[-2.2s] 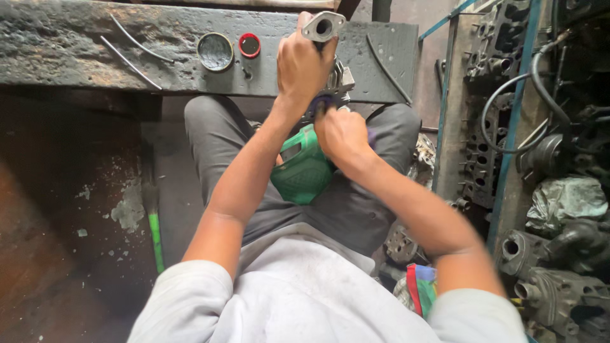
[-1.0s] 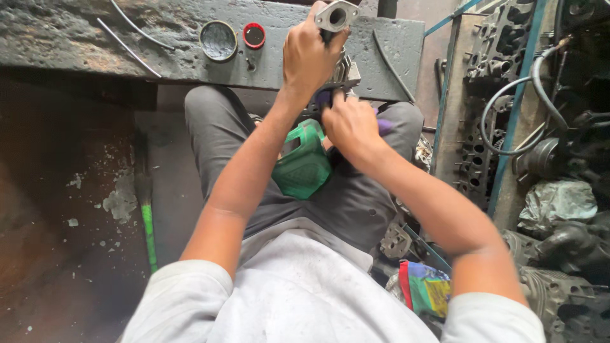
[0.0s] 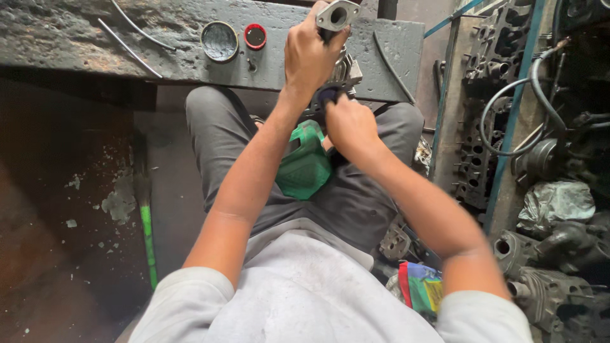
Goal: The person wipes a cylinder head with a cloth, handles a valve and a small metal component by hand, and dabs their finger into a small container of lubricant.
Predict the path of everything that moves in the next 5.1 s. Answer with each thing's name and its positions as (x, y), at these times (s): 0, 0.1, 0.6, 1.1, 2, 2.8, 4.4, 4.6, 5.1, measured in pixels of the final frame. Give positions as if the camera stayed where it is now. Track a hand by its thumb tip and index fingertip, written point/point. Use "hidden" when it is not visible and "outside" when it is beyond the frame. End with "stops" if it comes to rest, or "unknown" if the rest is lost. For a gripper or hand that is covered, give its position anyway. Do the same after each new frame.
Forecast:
finned metal cylinder head with intake pipe: (339, 74) (340, 73) (332, 77) (334, 71) (331, 70) (337, 69) hidden (329, 75) (319, 76)
purple cloth: (328, 97) (324, 126) (330, 137) (320, 96) (325, 98) (319, 97) (308, 148) (316, 148) (308, 145)
left hand: (349, 27)/(336, 11) (348, 27)/(335, 12) (345, 22)/(329, 18) (344, 23)/(325, 18) (341, 17)/(324, 14) (348, 22)/(328, 12) unknown
right hand: (333, 115)/(333, 109) (324, 103)/(318, 105) (332, 133)/(329, 123) (321, 99)/(321, 95) (327, 112)/(329, 106) (320, 100)/(331, 101) (319, 136)/(319, 134) (321, 144)/(323, 146) (311, 167)/(311, 142)

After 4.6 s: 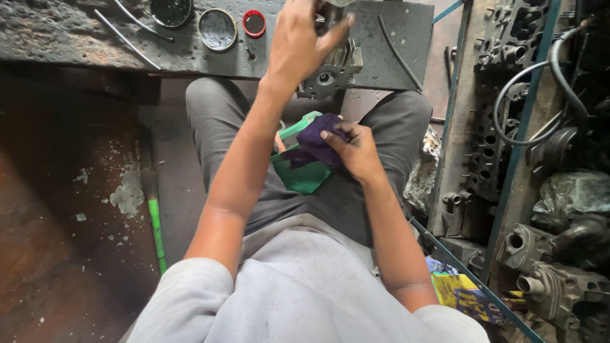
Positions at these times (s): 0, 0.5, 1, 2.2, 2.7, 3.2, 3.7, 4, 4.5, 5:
finned metal cylinder head with intake pipe: (332, 65) (321, 66) (321, 66) hidden (325, 53) (308, 134) (305, 165) (302, 170) (304, 175) (315, 167)
purple cloth: (318, 141) (310, 138) (344, 145) (348, 88) (352, 77) (372, 140) (368, 139) (373, 140) (393, 158) (408, 170)
left hand: (349, 22)/(328, 5) (320, 124)/(308, 119) (298, 96)/(282, 80) unknown
right hand: (324, 137)/(326, 139) (313, 160)/(314, 135) (360, 148)/(354, 141) (312, 106)/(355, 74) (309, 103)/(364, 64) (319, 216)/(377, 117) (373, 245)/(365, 123) (367, 259)/(366, 131) (341, 275)/(381, 143) (328, 258)/(384, 161)

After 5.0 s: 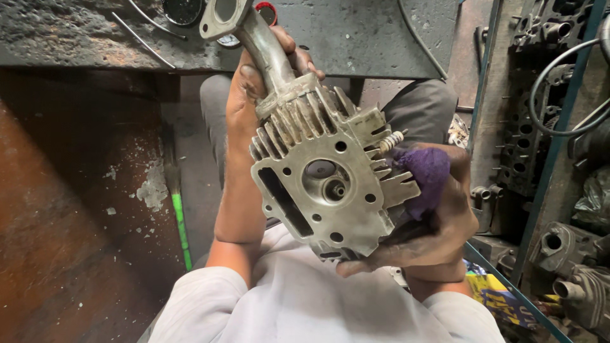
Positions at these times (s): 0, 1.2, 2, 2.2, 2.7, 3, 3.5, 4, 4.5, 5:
finned metal cylinder head with intake pipe: (322, 171) (308, 193) (306, 193) (298, 175) (302, 151) (327, 96) (330, 45) stops
purple cloth: (425, 177) (353, 137) (399, 169) (403, 181) (409, 184) (384, 113) (360, 78) (349, 118) (313, 144) (353, 156)
left hand: (240, 76)/(285, 54) (200, 210)/(190, 159) (205, 222)/(191, 159) (192, 173)/(201, 105) (208, 118)/(226, 47) (283, 19)/(290, 22) outside/(306, 9) (332, 107)/(318, 78) (291, 111)/(295, 110) (257, 61)/(238, 58)
right hand: (335, 270)/(398, 166) (370, 164)/(338, 132) (370, 160)/(361, 152) (351, 189)/(368, 148) (338, 216)/(383, 153) (355, 160)/(376, 101) (318, 95)/(374, 55) (351, 120)/(359, 119) (317, 154)/(334, 162) (366, 156)/(359, 144)

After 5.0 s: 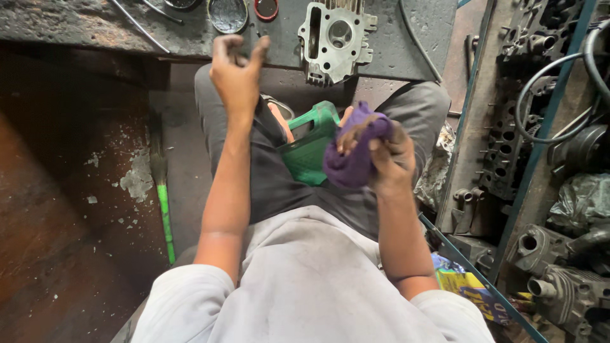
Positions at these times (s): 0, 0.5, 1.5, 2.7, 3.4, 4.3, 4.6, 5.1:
purple cloth: (355, 148) (320, 136) (414, 58) (400, 45) stops
small engine valve: (259, 36) (298, 104) (309, 126) hidden hidden (346, 149) (365, 148) (367, 152)
left hand: (261, 47)/(241, 44) (282, 87)/(284, 82) (314, 113)/(310, 106) (325, 106)/(318, 100) (315, 103)/(309, 99) (331, 128)/(320, 120) (351, 138)/(350, 122) (356, 142)/(356, 126)
right hand: (375, 144)/(368, 131) (335, 132)/(333, 114) (422, 29)/(437, 29) (194, 5)/outside (175, 12)/outside (352, 157)/(360, 140) (371, 160)/(378, 141) (369, 159)/(378, 143)

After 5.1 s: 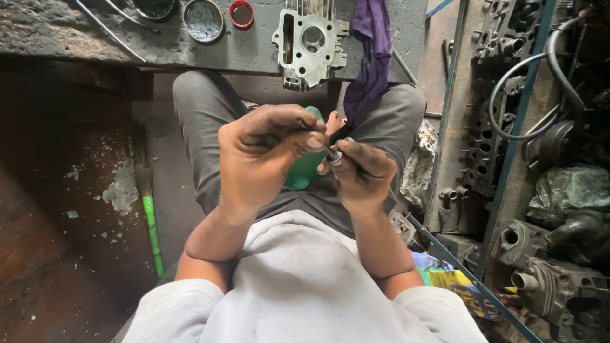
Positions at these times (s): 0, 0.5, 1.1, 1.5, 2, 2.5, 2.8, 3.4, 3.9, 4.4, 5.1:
purple cloth: (371, 55) (371, 55) (371, 55) (371, 55) (363, 37) (363, 36) (365, 44) stops
small engine valve: (329, 151) (330, 147) (324, 135) (299, 120) (296, 118) (297, 121) (303, 128) (326, 140) (319, 140) (320, 137) (323, 85)
left hand: (313, 139)/(312, 124) (316, 132)/(313, 119) (314, 123)/(303, 114) (286, 104)/(274, 99) (283, 105)/(273, 101) (284, 109)/(271, 103) (289, 118)/(275, 112) (307, 130)/(307, 116) (306, 129)/(300, 113) (304, 128)/(302, 114) (311, 110)/(303, 100)
right hand: (334, 158)/(342, 142) (335, 155)/(342, 140) (333, 137)/(336, 123) (362, 60)/(379, 33) (367, 57)/(368, 50) (365, 54)/(372, 56) (362, 71)/(367, 54) (332, 148)/(330, 130) (328, 150)/(332, 131) (330, 147)/(332, 129) (342, 79)/(398, 45)

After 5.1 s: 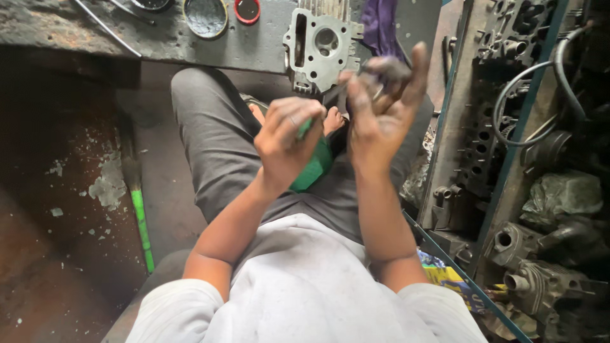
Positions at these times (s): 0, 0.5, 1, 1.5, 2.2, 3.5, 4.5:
small engine valve: (335, 91) (332, 39) (333, 38) (333, 38) (331, 42) stops
short black rubber hose: (405, 57) (405, 57) (405, 57) (405, 57) (405, 57) (408, 97) (332, 154)
left hand: (321, 116)/(316, 106) (306, 85)/(288, 84) (307, 86)/(285, 83) (306, 85)/(284, 83) (307, 84)/(285, 70) (307, 97)/(289, 78) (295, 116)/(290, 90)
right hand: (355, 84)/(417, 52) (336, 43)/(357, 11) (359, 69)/(363, 6) (355, 65)/(355, 5) (379, 63)/(381, 21) (391, 56)/(395, 53) (324, 147)/(306, 149)

